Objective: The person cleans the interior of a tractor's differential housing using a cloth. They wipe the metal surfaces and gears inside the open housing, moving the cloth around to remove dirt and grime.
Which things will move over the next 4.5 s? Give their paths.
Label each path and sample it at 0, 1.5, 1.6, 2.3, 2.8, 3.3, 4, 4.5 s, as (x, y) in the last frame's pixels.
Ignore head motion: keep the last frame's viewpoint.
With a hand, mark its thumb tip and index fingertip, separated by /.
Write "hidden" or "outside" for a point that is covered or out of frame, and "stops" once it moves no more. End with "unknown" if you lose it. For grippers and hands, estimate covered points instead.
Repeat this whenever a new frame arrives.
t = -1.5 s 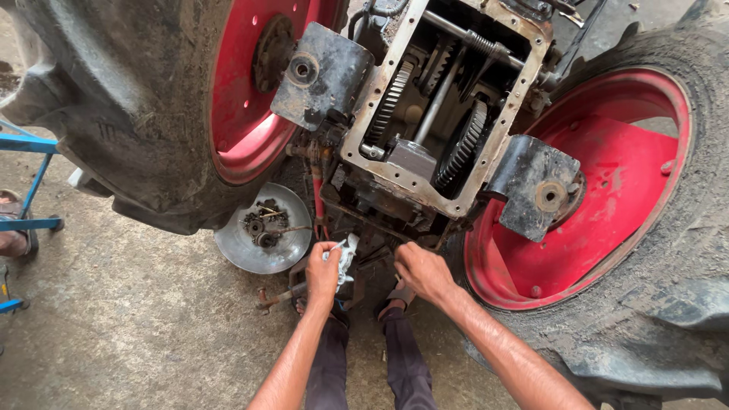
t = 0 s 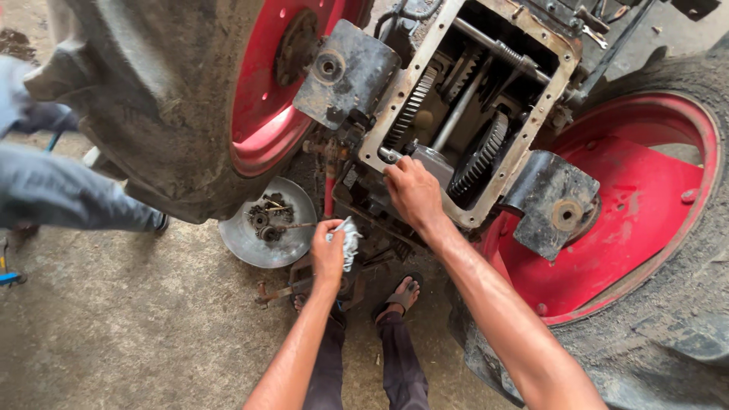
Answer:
crumpled pale grey cloth: (347, 243) (354, 189) hidden hidden hidden hidden hidden hidden
left hand: (340, 231)/(340, 224) (353, 190)/(348, 166) (362, 190)/(359, 155) (353, 198)/(366, 159) stops
right hand: (386, 178)/(389, 175) (376, 189)/(380, 175) (377, 190)/(381, 177) (374, 190)/(375, 179) (376, 182)/(371, 173) (380, 183)/(374, 177) (380, 185)/(378, 178) (390, 197)/(389, 189)

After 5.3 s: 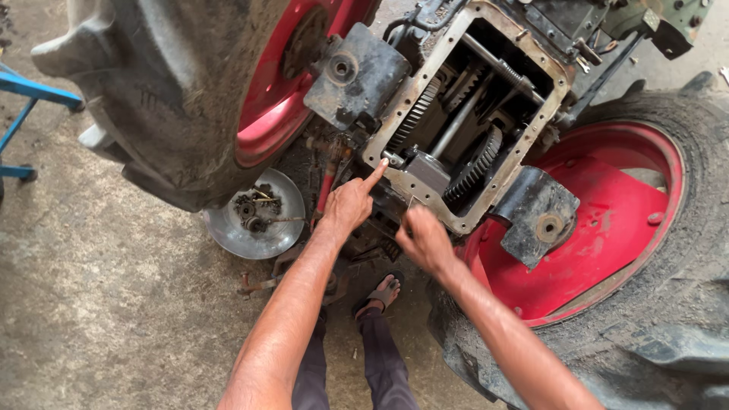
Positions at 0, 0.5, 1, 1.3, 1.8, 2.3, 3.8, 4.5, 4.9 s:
crumpled pale grey cloth: hidden hidden hidden hidden hidden hidden hidden (394, 241) (411, 200)
left hand: (367, 199)/(383, 160) (368, 200)/(381, 161) (368, 200)/(384, 159) (370, 200)/(385, 159) (369, 200)/(384, 159) (367, 202)/(382, 159) (368, 202)/(383, 159) (394, 217)/(403, 200) (383, 222)/(378, 204)
right hand: (404, 228)/(411, 230) (420, 238)/(422, 234) (418, 197)/(424, 201) (422, 215)/(427, 216) (421, 206)/(421, 201) (421, 211)/(422, 202) (423, 221)/(429, 220) (408, 238)/(395, 230) (415, 200)/(422, 184)

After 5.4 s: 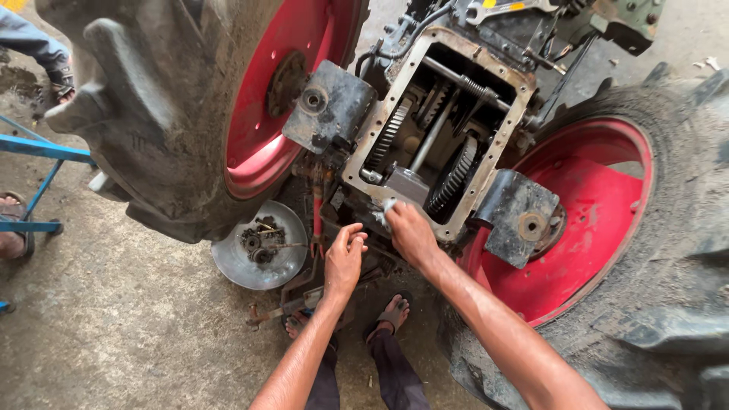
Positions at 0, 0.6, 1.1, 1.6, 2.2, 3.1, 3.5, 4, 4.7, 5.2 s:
crumpled pale grey cloth: (385, 212) (397, 214) stops
left hand: (358, 237)/(359, 226) (378, 213)/(371, 212) (382, 201)/(364, 193) (371, 196)/(362, 196) (352, 199)/(345, 200) (367, 194)/(362, 197) (378, 197)/(365, 205) (377, 195)/(364, 203) (377, 192)/(365, 202) (369, 200)/(364, 204)
right hand: (396, 226)/(389, 219) (405, 216)/(405, 205) stops

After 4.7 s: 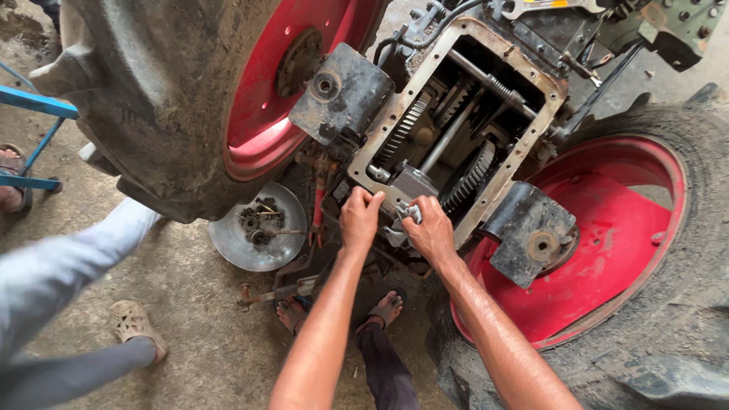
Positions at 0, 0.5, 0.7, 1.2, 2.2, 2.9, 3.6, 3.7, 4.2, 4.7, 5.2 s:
crumpled pale grey cloth: (404, 218) (402, 219) (403, 219) (404, 219) (413, 225) (316, 215) (293, 184) (307, 145) (358, 86) stops
left hand: (382, 193)/(368, 201) (372, 199)/(367, 202) (349, 196)/(342, 203) (368, 191)/(364, 198) (341, 216)/(337, 223) (329, 238)/(322, 223) (286, 169)/(284, 179) (307, 125)/(297, 123) (361, 90)/(350, 76) stops
right hand: (407, 217)/(413, 207) (407, 218)/(412, 207) (407, 218)/(413, 207) (407, 218)/(413, 207) (419, 213)/(418, 205) (315, 201)/(311, 194) (333, 203)/(325, 197) (366, 163)/(363, 161) (372, 134)/(373, 129) (409, 53)/(406, 73) (386, 96)/(390, 94)

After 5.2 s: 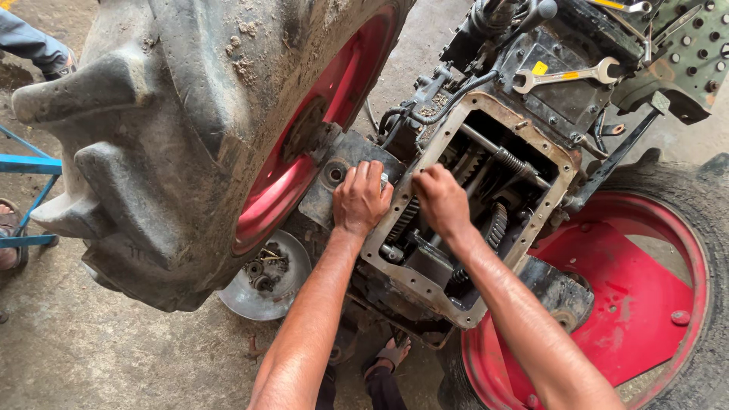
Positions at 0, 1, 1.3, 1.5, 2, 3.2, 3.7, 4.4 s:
left hand: (387, 182)/(377, 172) (389, 182)/(380, 172) (388, 182)/(380, 173) (388, 181)/(379, 172) (389, 184)/(378, 173) (389, 185)/(381, 175) (389, 175)/(384, 168) (434, 150)/(445, 133)
right hand: (413, 183)/(417, 181) (420, 182)/(424, 181) (415, 183)/(423, 182) (415, 184)/(423, 184) (411, 156)/(429, 160) (410, 144)/(412, 147) (438, 195)/(430, 186) (510, 128)/(507, 124)

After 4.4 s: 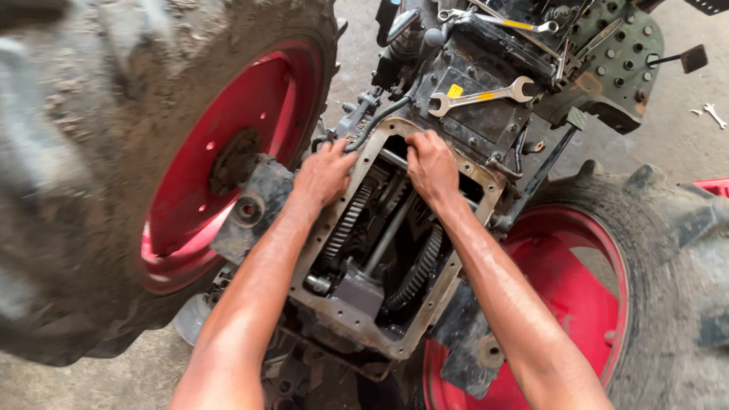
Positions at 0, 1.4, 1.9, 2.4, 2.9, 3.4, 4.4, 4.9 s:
left hand: (345, 175)/(354, 156) (347, 169)/(349, 150) (347, 168)/(350, 150) (347, 168)/(348, 150) (348, 164)/(348, 148) (346, 164)/(349, 149) (394, 162)/(406, 140) (395, 159)/(409, 137)
right hand: (411, 147)/(410, 143) (334, 90)/(330, 78) (422, 126)/(426, 129) (496, 103)/(501, 108) (506, 184)/(506, 183) (451, 176)/(452, 144) (454, 160)/(450, 147) (458, 165)/(463, 163)

